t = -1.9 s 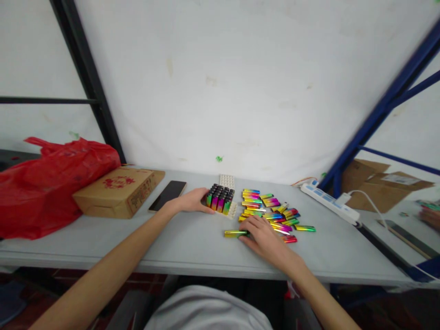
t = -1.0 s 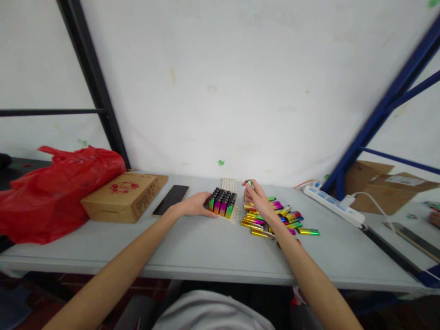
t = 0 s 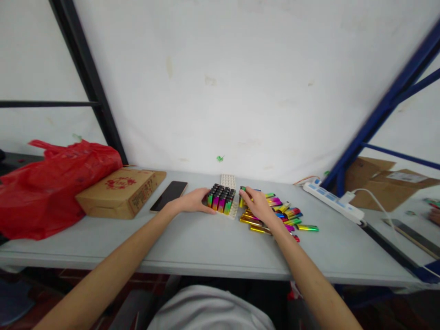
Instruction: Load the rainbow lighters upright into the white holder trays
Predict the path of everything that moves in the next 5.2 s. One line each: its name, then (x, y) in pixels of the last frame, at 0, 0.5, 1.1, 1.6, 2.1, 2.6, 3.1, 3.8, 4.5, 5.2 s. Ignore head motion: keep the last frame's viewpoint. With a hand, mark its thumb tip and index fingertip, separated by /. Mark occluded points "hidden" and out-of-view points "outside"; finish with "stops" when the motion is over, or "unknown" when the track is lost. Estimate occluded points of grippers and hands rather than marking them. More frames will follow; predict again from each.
green-gold rainbow lighter: (243, 192) (237, 199) (237, 198) (237, 198) (237, 198) (237, 198) (237, 198) (237, 198) hidden hidden
purple-gold rainbow lighter: (274, 201) (274, 201) (274, 201) (274, 201) (272, 198) (271, 194) (261, 183) (256, 193) (242, 197) (237, 200)
right hand: (240, 192)/(245, 200) (237, 198)/(241, 202) (265, 191)/(262, 189) (272, 199)/(278, 194) unknown

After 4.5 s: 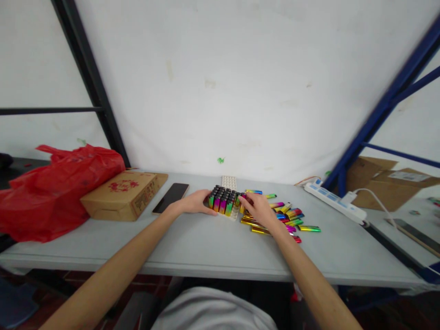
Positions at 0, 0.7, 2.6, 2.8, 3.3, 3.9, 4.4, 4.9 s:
red-gold rainbow lighter: hidden hidden (253, 197) (251, 197) (246, 199) (237, 206) stops
right hand: (239, 197)/(246, 207) (242, 197)/(247, 204) (250, 188)/(254, 203) (248, 187)/(250, 202) (244, 194)/(244, 199) (235, 203)/(244, 209) (258, 191)/(256, 185) (256, 193)/(253, 191)

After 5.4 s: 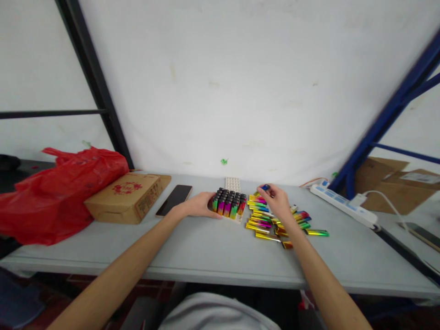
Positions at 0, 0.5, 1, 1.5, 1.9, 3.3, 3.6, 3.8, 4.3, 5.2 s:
blue-gold rainbow lighter: (263, 189) (259, 193) (258, 196) (248, 197) (242, 206) stops
magenta-gold rainbow lighter: hidden hidden hidden hidden hidden (275, 204) (278, 194) (271, 188) (257, 189) (260, 198)
right hand: (259, 188)/(261, 192) (260, 184)/(256, 198) (256, 187)/(256, 201) (248, 199)/(250, 202) (245, 205)/(249, 209) (269, 206)/(278, 201) (272, 194)/(275, 188) (267, 191)/(265, 185) (257, 189)/(253, 184) (252, 195)/(259, 206)

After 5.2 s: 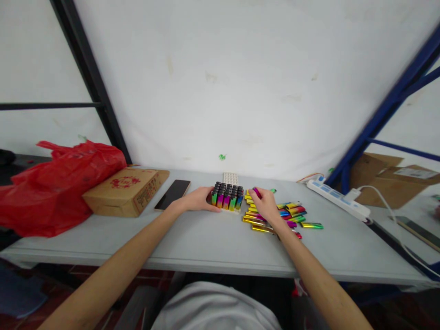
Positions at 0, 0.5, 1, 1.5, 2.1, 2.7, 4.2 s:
white holder tray filled with lighters: (227, 199) (227, 200) (227, 198) (227, 199) (227, 199) (226, 199) (235, 178)
mostly empty white holder tray: (230, 178) (230, 178) (230, 178) (230, 178) (230, 178) (230, 178) (233, 193)
magenta-gold rainbow lighter: (257, 192) (255, 195) (250, 193) (243, 202) (241, 204) (240, 203) (245, 179)
left hand: (221, 212)/(222, 195) (220, 212)/(221, 195) (221, 212)/(221, 195) (220, 212)/(220, 195) (221, 212)/(220, 195) (220, 213)/(220, 196) (229, 187)/(226, 182)
right hand: (249, 189)/(256, 200) (247, 193)/(255, 203) (247, 191)/(251, 200) (240, 200)/(249, 208) (237, 205)/(242, 209) (239, 182)/(238, 183) (244, 202)/(243, 201)

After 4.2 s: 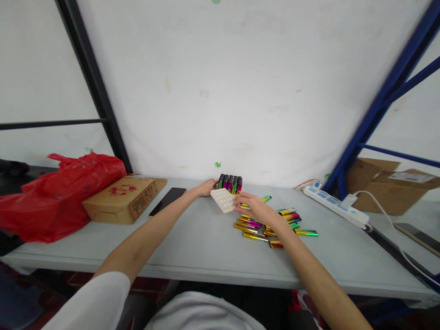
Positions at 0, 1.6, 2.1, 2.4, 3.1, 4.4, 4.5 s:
mostly empty white holder tray: (224, 200) (227, 212) stops
red-gold rainbow lighter: hidden (247, 193) (243, 184) (240, 187) (233, 193) (216, 195) (216, 195)
left hand: (224, 194)/(222, 190) (214, 220)/(216, 204) stops
right hand: (235, 209)/(235, 208) (255, 194)/(254, 193) (244, 179)/(243, 181) unknown

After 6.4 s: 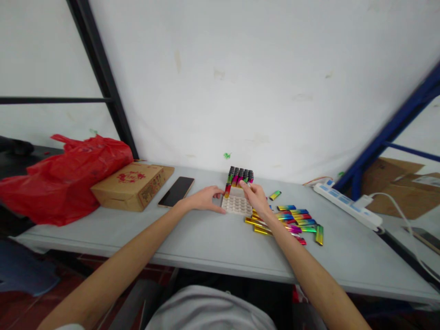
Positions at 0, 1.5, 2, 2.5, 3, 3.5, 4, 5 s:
gold rainbow lighter: (243, 184) (228, 192) (226, 195) stops
magenta-gold rainbow lighter: (260, 195) (260, 195) (258, 196) (262, 180) (259, 180) (249, 191) (245, 190) (230, 193)
right hand: (241, 182)/(248, 196) (225, 194)/(231, 195) (260, 196)/(260, 197) (262, 181)/(261, 181) (255, 177)/(252, 181) (248, 183)/(249, 196) (246, 179)/(239, 193) (230, 191)/(229, 194)

